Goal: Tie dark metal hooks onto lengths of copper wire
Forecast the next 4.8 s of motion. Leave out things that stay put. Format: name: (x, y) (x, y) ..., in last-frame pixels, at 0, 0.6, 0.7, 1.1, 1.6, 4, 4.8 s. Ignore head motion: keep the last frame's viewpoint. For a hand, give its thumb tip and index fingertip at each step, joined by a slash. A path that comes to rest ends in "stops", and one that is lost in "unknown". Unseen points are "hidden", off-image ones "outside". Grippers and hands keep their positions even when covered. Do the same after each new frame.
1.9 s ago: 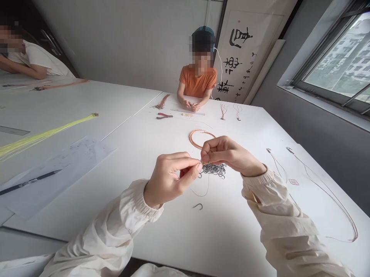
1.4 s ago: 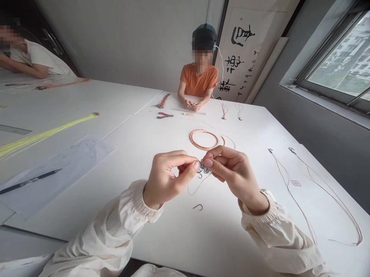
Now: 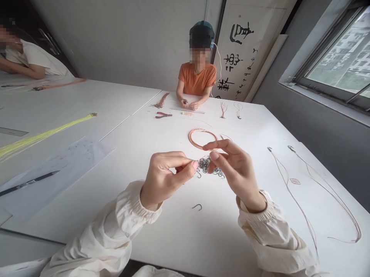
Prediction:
length of thin copper wire: (205, 157) (208, 157) (208, 158) (207, 155) (199, 161) (234, 146) (207, 177)
dark metal hook: (198, 162) (198, 162) (198, 161) (197, 159) (195, 154) (198, 152) (194, 154)
left hand: (197, 165)/(193, 181) (197, 165)/(194, 181) (198, 165)/(194, 180) (197, 163)/(194, 178) (194, 157)/(194, 171) (198, 154)/(200, 166) (195, 154)/(197, 167)
right hand: (214, 153)/(211, 151) (216, 153)/(215, 157) (220, 151)/(220, 154) (239, 140)/(239, 146) (234, 145)/(234, 151) unknown

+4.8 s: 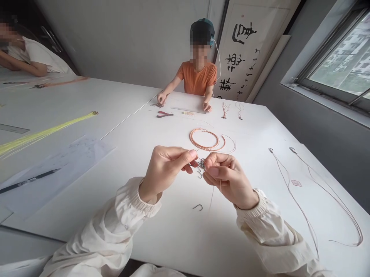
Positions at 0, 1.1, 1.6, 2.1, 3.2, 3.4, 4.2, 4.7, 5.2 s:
length of thin copper wire: (209, 177) (199, 179) (226, 154) (230, 152) (205, 178) (205, 173) (214, 163) (216, 159) (197, 168)
dark metal hook: (196, 154) (196, 156) (199, 160) (198, 175) (197, 177) (197, 173) (199, 180) (195, 177) (194, 167)
left hand: (197, 154)/(199, 167) (194, 155)/(195, 169) (200, 161)/(196, 174) (203, 165)/(198, 181) (202, 165)/(201, 181) (202, 161)/(200, 177) (205, 172)/(199, 188) (202, 167)/(200, 180) (197, 157)/(197, 170)
right hand: (207, 171)/(210, 174) (197, 170)/(210, 180) (258, 143)/(264, 163) (269, 135)/(276, 153) (208, 184)/(215, 190) (207, 178)/(212, 181) (227, 158)/(231, 165) (234, 153)/(236, 160) (199, 179)/(197, 174)

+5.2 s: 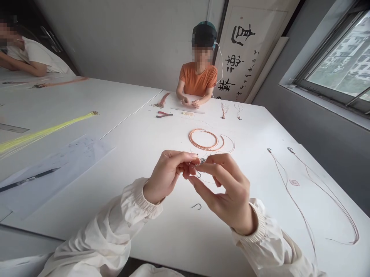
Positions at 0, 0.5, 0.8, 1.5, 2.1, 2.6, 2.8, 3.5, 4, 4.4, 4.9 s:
length of thin copper wire: (197, 165) (196, 170) (197, 170) (198, 163) (203, 170) (203, 180) (203, 180) (203, 175) stops
dark metal hook: (194, 165) (192, 166) (193, 166) (197, 162) (200, 173) (199, 181) (199, 181) (199, 182) (199, 181) (200, 181) (200, 178)
left hand: (196, 156)/(196, 168) (194, 155)/(190, 165) (196, 155)/(193, 167) (196, 156)/(200, 168) (202, 164)/(201, 180) (204, 175)/(200, 188) (204, 176)/(197, 190) (200, 178)/(204, 187) (198, 180)/(205, 186) (200, 179)/(207, 185) (201, 178)/(203, 186)
right hand: (199, 176)/(196, 171) (197, 173)/(194, 173) (197, 173)/(194, 173) (200, 170)/(201, 168) (207, 167)/(201, 164) (207, 176)/(205, 176) (208, 177)/(205, 176) (209, 176)/(206, 178) stops

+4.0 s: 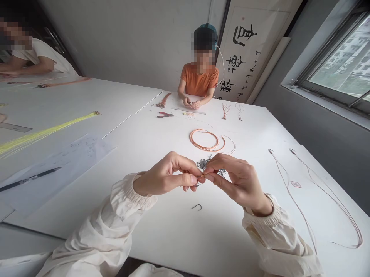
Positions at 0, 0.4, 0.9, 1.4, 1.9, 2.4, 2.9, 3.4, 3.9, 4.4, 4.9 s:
length of thin copper wire: (203, 176) (203, 176) (203, 176) (202, 177) (199, 184) stops
dark metal hook: (199, 182) (199, 182) (200, 179) (201, 174) (202, 172) (201, 169) (202, 166) (202, 165) stops
left hand: (197, 181)/(205, 187) (199, 180)/(206, 186) (201, 179)/(202, 187) (201, 175)/(204, 183) (200, 174)/(204, 182) (199, 173)/(201, 183) (200, 169)/(204, 176) (201, 168)/(202, 176) (200, 168)/(201, 177) (200, 167)/(202, 175) (199, 166)/(202, 173)
right hand: (209, 177)/(206, 179) (210, 177)/(206, 178) (209, 177)/(207, 179) (209, 175)/(205, 172) (207, 175)/(204, 171) (206, 173)/(204, 172) (207, 171)/(204, 171) (208, 169)/(203, 166) (208, 171)/(203, 169) stops

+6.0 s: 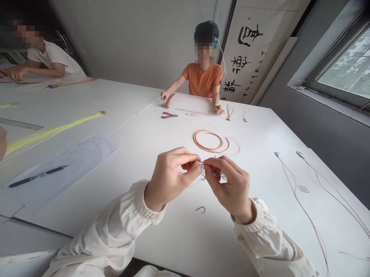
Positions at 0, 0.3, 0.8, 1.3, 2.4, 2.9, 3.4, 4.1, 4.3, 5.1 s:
length of thin copper wire: (199, 179) (201, 176) (198, 176) (198, 176) (199, 178) (199, 182) (199, 182) (198, 182) (198, 181) (214, 166)
dark metal hook: (202, 163) (203, 160) (202, 160) (201, 163) (203, 162) (205, 163) (204, 164) (203, 162) (204, 162) (216, 162)
left hand: (198, 163)/(204, 167) (202, 164)/(206, 158) (201, 163)/(201, 147) (199, 164)/(203, 146) (201, 165)/(213, 160) (202, 166)/(211, 165) (201, 167)/(209, 165) (201, 165)/(209, 157) (202, 165)/(210, 156) (219, 172)/(217, 156)
right hand: (210, 167)/(204, 168) (213, 166)/(208, 166) (210, 166)/(204, 167) (207, 168)/(202, 168) (209, 170)/(206, 169) (209, 170)/(205, 169) (209, 172)/(206, 170) (209, 171)/(207, 169) (210, 169)/(210, 167) (221, 167)/(221, 167)

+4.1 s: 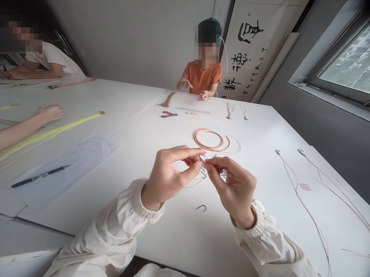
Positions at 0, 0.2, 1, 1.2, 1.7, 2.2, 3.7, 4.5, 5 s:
length of thin copper wire: (198, 181) (199, 179) (215, 164) (213, 174) (212, 188) (224, 181) (198, 185) stops
dark metal hook: (203, 160) (204, 160) (216, 160) (217, 162) (217, 170) (226, 172) (208, 159) (210, 164) (213, 162)
dark metal hook: (202, 207) (202, 207) (202, 207) (202, 207) (202, 207) (202, 207) hidden (229, 163) (222, 163)
left hand: (201, 164)/(209, 155) (202, 164)/(210, 155) (219, 170)/(217, 154) (220, 170)/(217, 156) (219, 172)/(220, 165) (228, 180)/(229, 165) (207, 164)/(210, 168) (212, 168)/(213, 168) (215, 167)/(217, 167)
right hand: (209, 169)/(208, 167) (210, 167)/(210, 166) (221, 165)/(221, 166) (222, 169)/(222, 168) (221, 181)/(219, 179) (229, 183)/(229, 183) (202, 207)/(200, 212) (235, 169)/(236, 167) (227, 162)/(226, 162)

